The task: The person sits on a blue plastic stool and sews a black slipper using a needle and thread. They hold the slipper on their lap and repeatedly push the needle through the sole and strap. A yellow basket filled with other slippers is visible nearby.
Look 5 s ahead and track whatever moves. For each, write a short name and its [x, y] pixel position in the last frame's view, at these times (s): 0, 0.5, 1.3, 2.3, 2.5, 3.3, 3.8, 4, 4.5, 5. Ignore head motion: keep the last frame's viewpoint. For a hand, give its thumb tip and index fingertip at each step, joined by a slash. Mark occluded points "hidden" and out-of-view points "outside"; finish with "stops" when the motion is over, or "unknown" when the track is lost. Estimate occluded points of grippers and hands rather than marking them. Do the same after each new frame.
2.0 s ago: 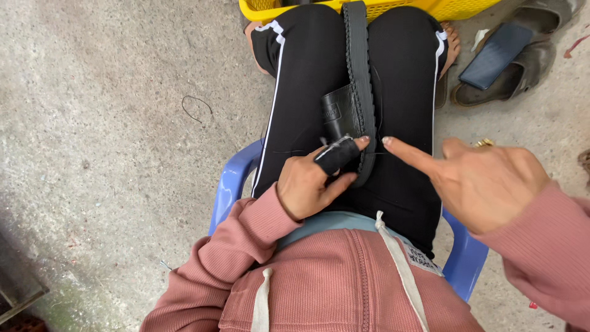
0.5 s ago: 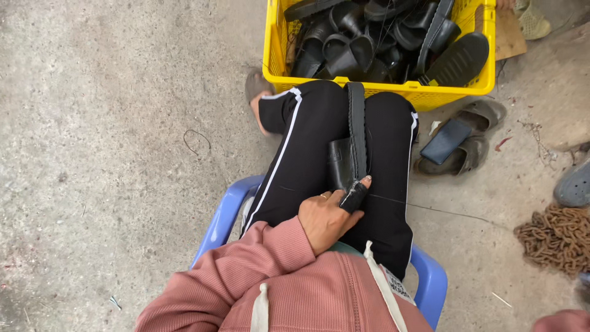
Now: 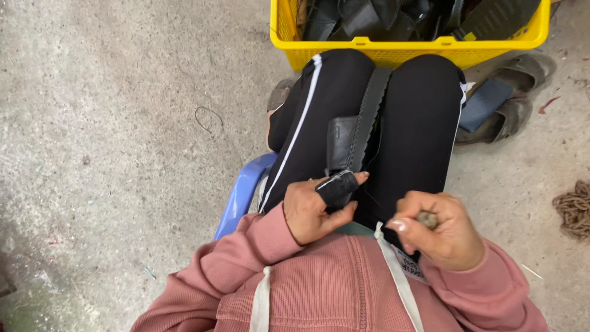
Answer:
black slide slipper: [358, 134] [364, 135] [353, 140] [355, 136] [358, 141] [357, 146] [357, 141] [358, 142] [358, 141] [358, 147]
wooden-handled sewing awl: [424, 221] [399, 188] [353, 191] [370, 195] [377, 202] [374, 205] [370, 201] [368, 201] [372, 205] [376, 206]
left hand: [355, 203]/[363, 176] [252, 125]/[216, 93] [323, 200]/[309, 179] [352, 208]/[337, 198] [347, 202]/[331, 184] [347, 215]/[336, 200] [346, 210]/[335, 201] [345, 214]/[336, 202] [351, 212]/[342, 189] [347, 209]/[346, 199]
right hand: [393, 223]/[403, 233] [394, 195]/[390, 164] [351, 199]/[337, 178] [359, 194]/[356, 167] [366, 198]/[366, 174] [378, 207]/[354, 183] [364, 198]/[349, 177] [363, 200]/[353, 178] [370, 208]/[359, 187] [382, 211]/[363, 188]

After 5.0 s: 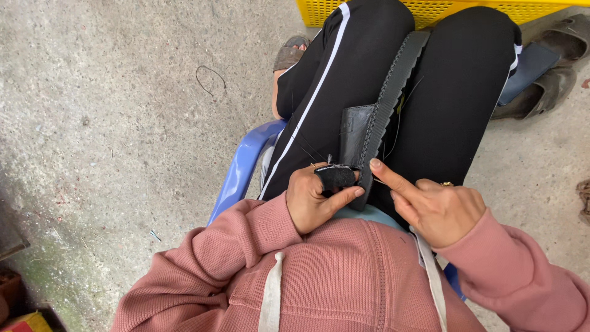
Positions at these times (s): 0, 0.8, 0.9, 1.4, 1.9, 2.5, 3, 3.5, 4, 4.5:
black slide slipper: [376, 120] [380, 116] [380, 116] [380, 116] [387, 116] [378, 111] [375, 112] [377, 113] [374, 113] [377, 118]
wooden-handled sewing awl: [391, 187] [389, 188] [387, 188] [388, 185] [405, 195] [530, 190] [390, 183] [387, 182] [379, 177] [388, 181]
left hand: [359, 191]/[358, 179] [346, 177]/[334, 171] [344, 185]/[333, 180] [349, 171]/[347, 163] [375, 206]/[379, 152] [355, 184]/[352, 149] [361, 192]/[346, 142] [355, 191]/[339, 174] [362, 189]/[347, 185] [349, 194]/[340, 175]
right hand: [397, 194]/[378, 167] [378, 194]/[377, 161] [384, 188]/[369, 163] [375, 184]/[376, 152] [406, 197]/[389, 169] [586, 198]/outside [393, 191]/[380, 170] [390, 190]/[374, 171] [377, 181]/[364, 168] [373, 184]/[376, 159]

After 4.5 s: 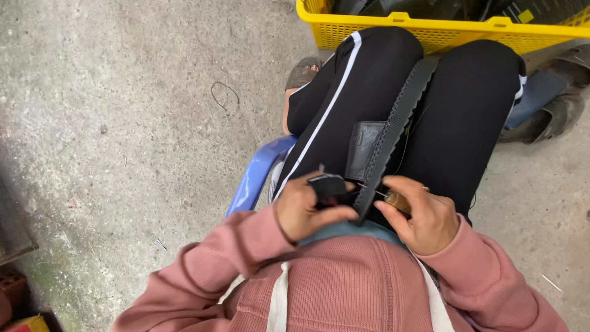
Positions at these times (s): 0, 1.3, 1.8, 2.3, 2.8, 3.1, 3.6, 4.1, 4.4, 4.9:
black slide slipper: [387, 138] [398, 135] [402, 134] [397, 148] [458, 159] [456, 149] outside hidden hidden hidden
wooden-handled sewing awl: [396, 200] [438, 209] [428, 209] [450, 263] [465, 239] [461, 229] [571, 53] outside outside outside
left hand: [358, 211]/[350, 192] [393, 218]/[385, 142] [395, 223]/[387, 142] [387, 222]/[398, 158] [461, 259]/[494, 236] [454, 243]/[490, 207] [351, 48]/[350, 16] [422, 11]/outside outside outside
right hand: [381, 202]/[385, 178] [433, 205]/[449, 161] [413, 207]/[412, 185] [458, 222]/[452, 242] [444, 231]/[454, 218] [437, 219]/[449, 201] outside outside outside outside

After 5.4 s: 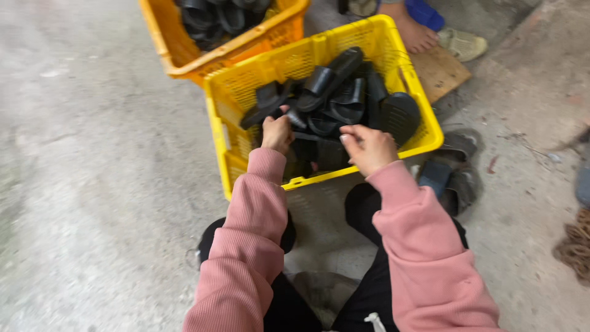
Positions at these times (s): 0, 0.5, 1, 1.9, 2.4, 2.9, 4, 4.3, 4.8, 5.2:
black slide slipper: [290, 138] [299, 235] [317, 226] [327, 290] [327, 298] [328, 296] [327, 301] [327, 301] [322, 305] [315, 310]
wooden-handled sewing awl: [352, 140] [366, 294] [350, 301] [352, 297] outside outside outside [368, 331] outside outside
left hand: [289, 118]/[286, 111] [263, 306]/[276, 269] outside outside outside/[311, 288] outside/[317, 283] outside/[318, 285] outside/[320, 285] outside/[317, 288] outside
right hand: [347, 139]/[341, 132] [361, 254]/[345, 253] [325, 292]/[329, 260] [328, 303]/[327, 269] outside outside/[341, 330] outside/[343, 324] outside/[341, 324] outside outside/[316, 322]

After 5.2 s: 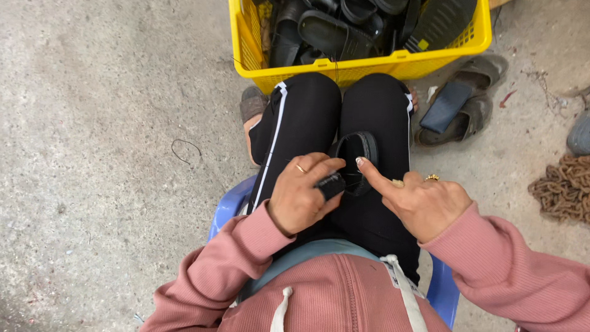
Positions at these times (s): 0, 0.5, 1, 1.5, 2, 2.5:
black slide slipper: [355, 163] [363, 163] [370, 162] [371, 170] [364, 169] [365, 168]
wooden-handled sewing awl: [395, 184] [389, 182] [405, 194] [423, 206] [427, 205] [415, 205]
left hand: [344, 190]/[335, 191] [368, 190]/[362, 187] [367, 178]/[384, 156] [351, 174]/[346, 163] [361, 201]/[354, 202] [356, 193]/[356, 186]
right hand: [393, 186]/[362, 165] [387, 185]/[375, 162] [474, 239]/[461, 196] [399, 201]/[403, 198] [404, 199]/[393, 204] [395, 201]/[384, 183]

